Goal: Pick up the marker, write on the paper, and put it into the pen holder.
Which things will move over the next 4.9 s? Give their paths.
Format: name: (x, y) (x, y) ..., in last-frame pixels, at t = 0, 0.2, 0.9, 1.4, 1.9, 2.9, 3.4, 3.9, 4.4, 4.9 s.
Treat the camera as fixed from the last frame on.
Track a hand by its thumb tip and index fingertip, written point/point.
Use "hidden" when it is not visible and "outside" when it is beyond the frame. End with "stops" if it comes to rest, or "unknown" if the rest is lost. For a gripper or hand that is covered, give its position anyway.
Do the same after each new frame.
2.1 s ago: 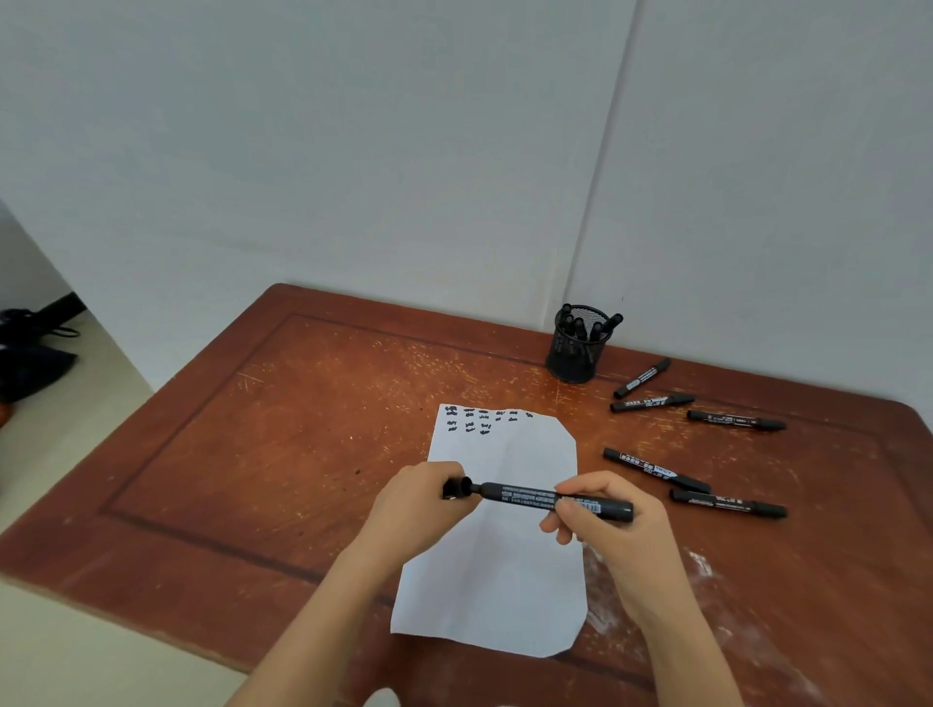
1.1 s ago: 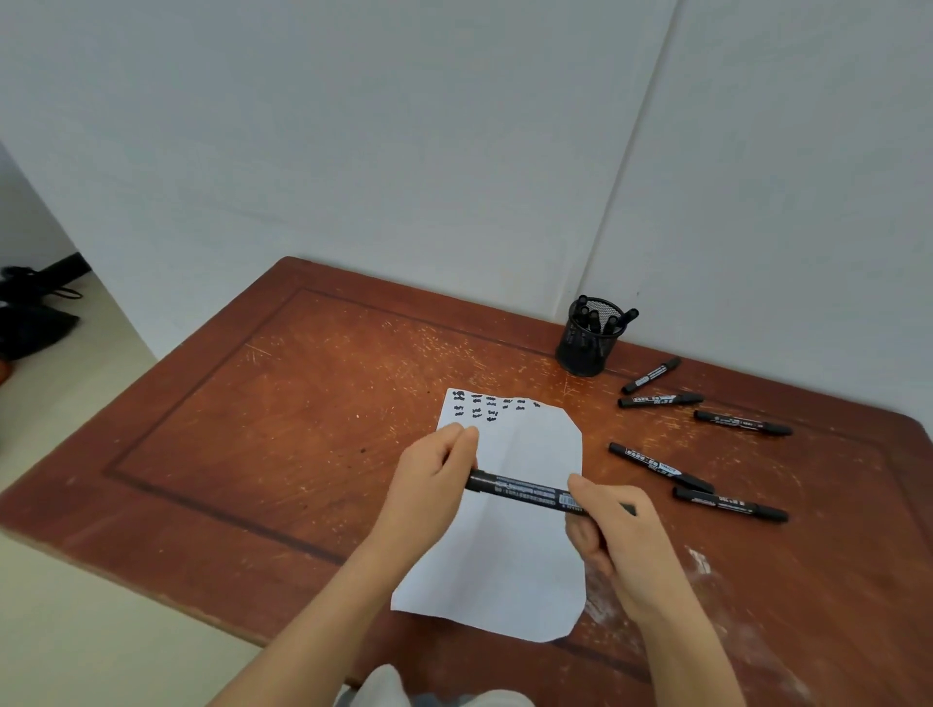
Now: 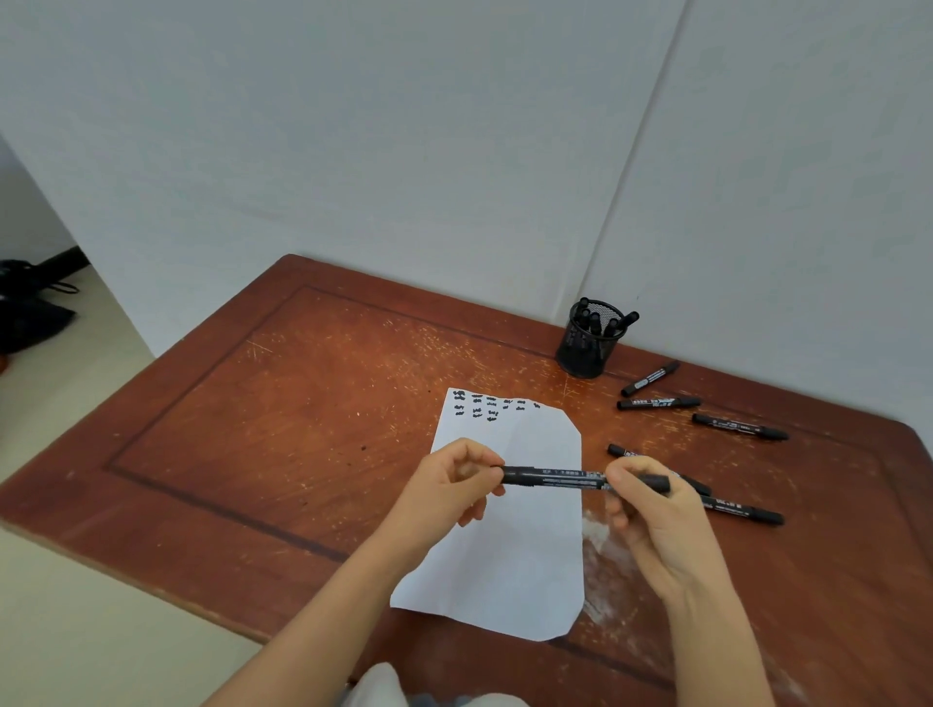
black marker: (576, 478) (600, 463) (653, 350) (636, 287) (603, 313) (610, 311) stops
black marker: (736, 510) (736, 510) (736, 510) (736, 510) (736, 510) (736, 510) (712, 504) (716, 527) (668, 460) (583, 485)
black marker cap: (510, 475) (535, 485) hidden hidden hidden hidden hidden hidden hidden hidden
left hand: (495, 470)/(503, 468) (522, 491)/(519, 485) (433, 503)/(421, 489) (434, 497)/(426, 482) (435, 495)/(427, 477) (432, 497)/(421, 486) (433, 493)/(420, 482) (436, 487)/(425, 468) (440, 476)/(423, 451) (541, 513)/(540, 504)
right hand: (601, 471)/(603, 471) (552, 484)/(546, 469) (671, 387)/(652, 365) (650, 286)/(640, 288) (608, 302)/(621, 306) (698, 393)/(688, 388) (720, 497)/(719, 483) (727, 525)/(727, 510) (665, 457)/(668, 448) (573, 478)/(581, 480)

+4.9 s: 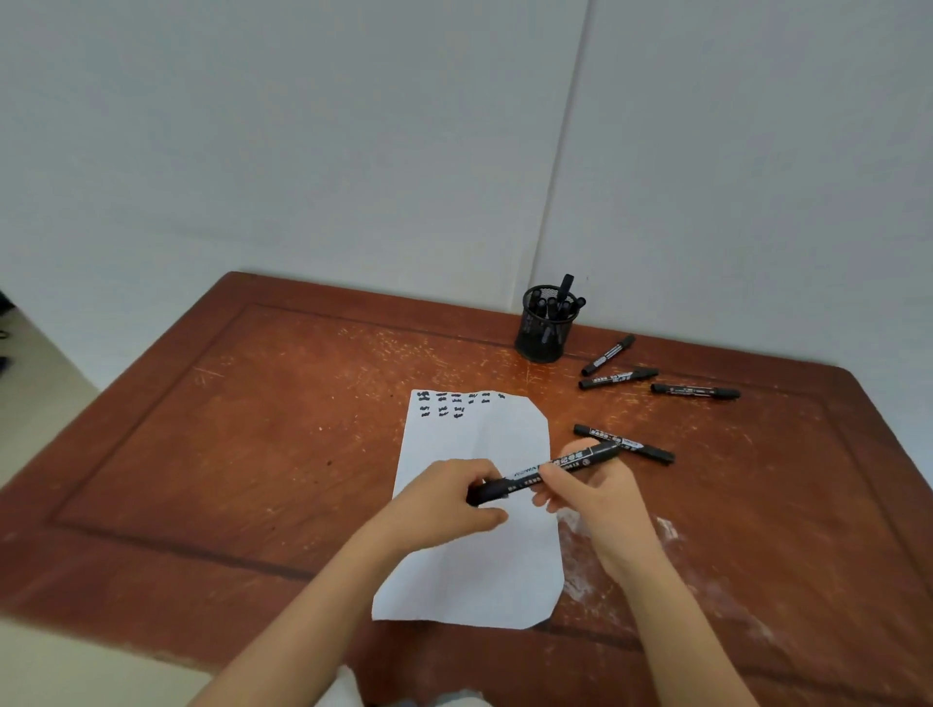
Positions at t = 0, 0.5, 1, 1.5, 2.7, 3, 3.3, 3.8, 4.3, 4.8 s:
black marker: (547, 471) (533, 480) (777, 460) (594, 448) (519, 408) (513, 409) (513, 411) (516, 412) (521, 409) (536, 439)
black marker cap: (485, 493) (477, 501) (363, 490) (414, 484) (459, 510) stops
left hand: (508, 504)/(507, 495) (490, 494)/(467, 521) (367, 470)/(358, 501) (422, 467)/(417, 450) (460, 499)/(463, 477) stops
right hand: (536, 465)/(543, 466) (512, 464)/(512, 492) (696, 422)/(690, 436) (576, 428)/(572, 428) (499, 402)/(501, 403) (492, 401)/(494, 403) (494, 402)/(495, 406) (497, 403)/(498, 408) (502, 403)/(502, 406) (513, 429)/(514, 426)

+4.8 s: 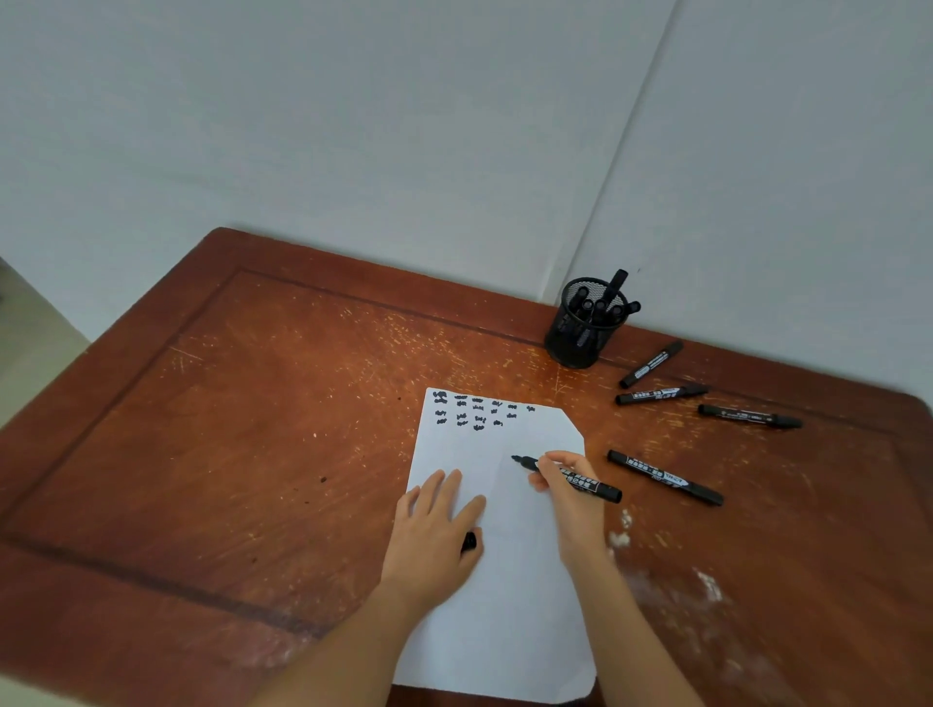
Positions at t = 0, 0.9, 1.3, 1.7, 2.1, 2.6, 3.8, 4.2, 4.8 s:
black marker: (567, 477) (625, 598) (625, 627) (637, 634) (636, 642) (597, 624) (575, 622) (567, 605) (574, 566)
black marker cap: (469, 541) (443, 535) (473, 540) (497, 555) (507, 564) (513, 586) (499, 610) (502, 598) (495, 549)
left hand: (468, 530)/(474, 505) (469, 531)/(459, 558) (479, 539)/(505, 549) (500, 547)/(528, 562) (506, 557)/(528, 558) (526, 578)/(530, 580) (495, 598)/(469, 631) (500, 583)/(474, 596) (513, 578)/(510, 563)
right hand: (539, 458)/(541, 456) (564, 566)/(580, 575) (599, 585)/(571, 588) (603, 594)/(580, 602) (597, 613)/(600, 617) (577, 633)/(582, 633) (590, 579)/(649, 672) (584, 568)/(640, 648) (600, 538)/(595, 555)

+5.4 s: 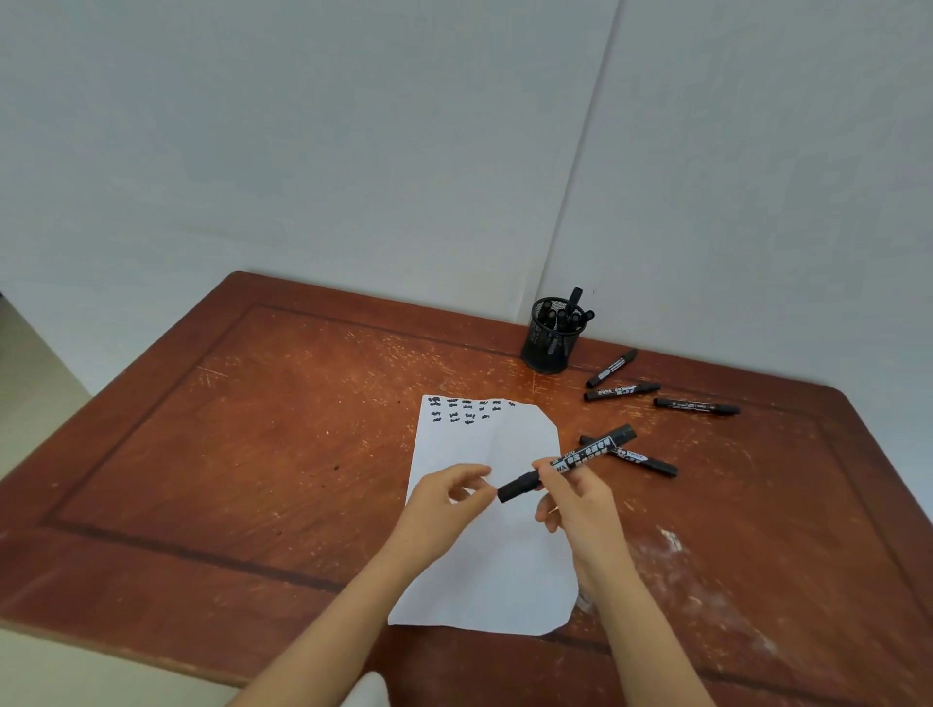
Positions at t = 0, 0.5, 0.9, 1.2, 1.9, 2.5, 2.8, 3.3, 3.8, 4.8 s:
black marker: (567, 462) (596, 429) (599, 402) (615, 355) (589, 297) (580, 304) (570, 313) stops
left hand: (490, 478)/(493, 461) (461, 524)/(441, 503) (460, 507)/(444, 519) (458, 503)/(442, 518) (459, 505)/(446, 516) (460, 502)/(444, 517) (460, 501)/(444, 515) (460, 526)/(445, 508) stops
right hand: (537, 459)/(529, 471) (580, 447)/(568, 449) (607, 426)/(603, 398) (625, 357)/(625, 348) (598, 289)/(598, 287) (593, 293)/(591, 293) (578, 306)/(574, 301) (612, 326)/(611, 308) (641, 428)/(637, 419) (644, 473)/(649, 462)

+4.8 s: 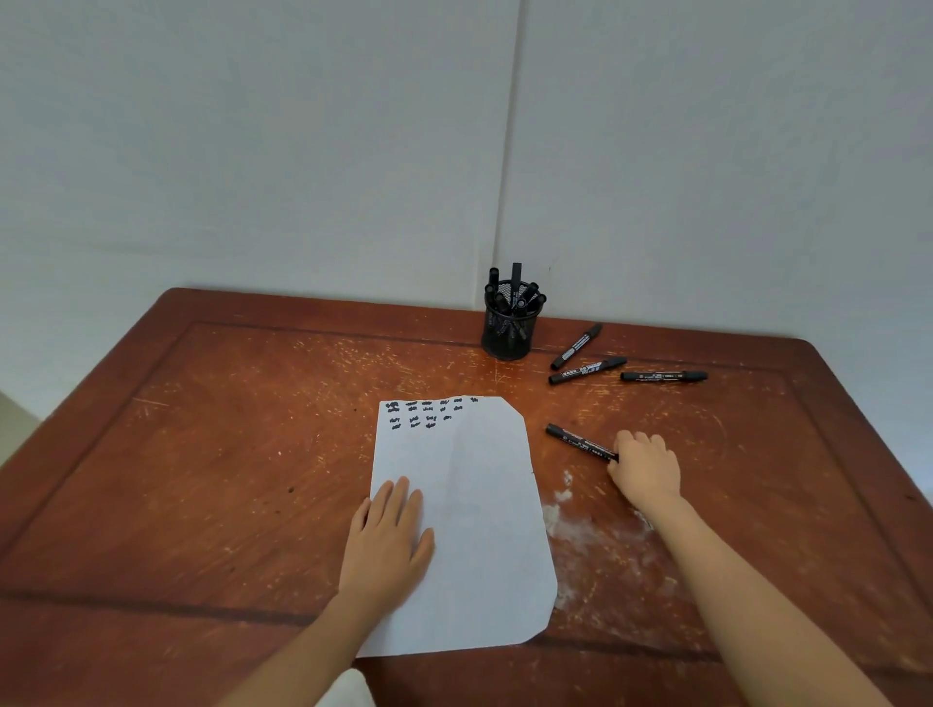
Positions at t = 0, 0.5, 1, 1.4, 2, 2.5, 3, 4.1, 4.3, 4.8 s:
black marker: (595, 449) (627, 429) (558, 494) (501, 522) (512, 568) (491, 587) (673, 503) (580, 543) (562, 500) (472, 400)
black marker cap: hidden hidden hidden (456, 543) (455, 553) (448, 569) (296, 520) (451, 502) (449, 508) (455, 513)
left hand: (424, 529)/(412, 510) (425, 524)/(419, 480) (459, 512)/(462, 462) (478, 551)/(462, 555) (470, 538)/(444, 566) (477, 582)/(421, 587) (338, 528)/(283, 546) (447, 492)/(450, 455) (453, 500)/(456, 475) (455, 516)/(457, 503)
right hand: (614, 453)/(619, 441) (621, 450)/(633, 438) (518, 463)/(518, 479) (465, 504)/(467, 503) (489, 512)/(487, 536) (490, 517)/(484, 550) (649, 415)/(660, 431) (561, 517)/(557, 514) (552, 495)/(546, 489) (468, 414)/(469, 411)

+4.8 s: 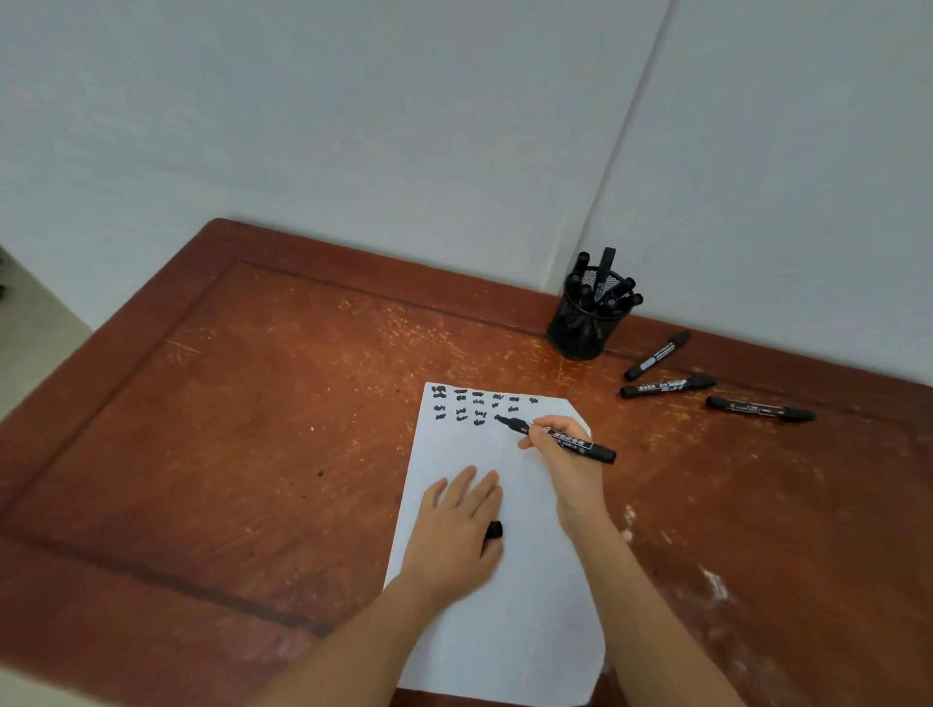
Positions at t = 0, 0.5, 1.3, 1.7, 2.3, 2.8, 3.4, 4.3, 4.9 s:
black marker: (555, 439) (547, 434) (546, 438) (549, 439) (571, 460) (626, 539) (604, 568) (563, 598) (531, 574)
black marker cap: (494, 531) (495, 532) (495, 531) (495, 530) (494, 529) (470, 509) (429, 536) (435, 551) (444, 564)
left hand: (495, 538)/(497, 517) (496, 535)/(495, 503) (496, 533)/(497, 503) (495, 532)/(496, 502) (495, 535)/(496, 512) (486, 507)/(487, 465) (439, 529)/(456, 492) (442, 543)/(458, 542) (461, 574)/(477, 556)
right hand: (529, 427)/(531, 426) (522, 426)/(523, 423) (523, 426)/(525, 426) (525, 429)/(528, 428) (540, 448)/(544, 441) (576, 523)/(580, 505) (590, 554)/(597, 559) (586, 568)/(557, 588) (562, 584)/(573, 580)

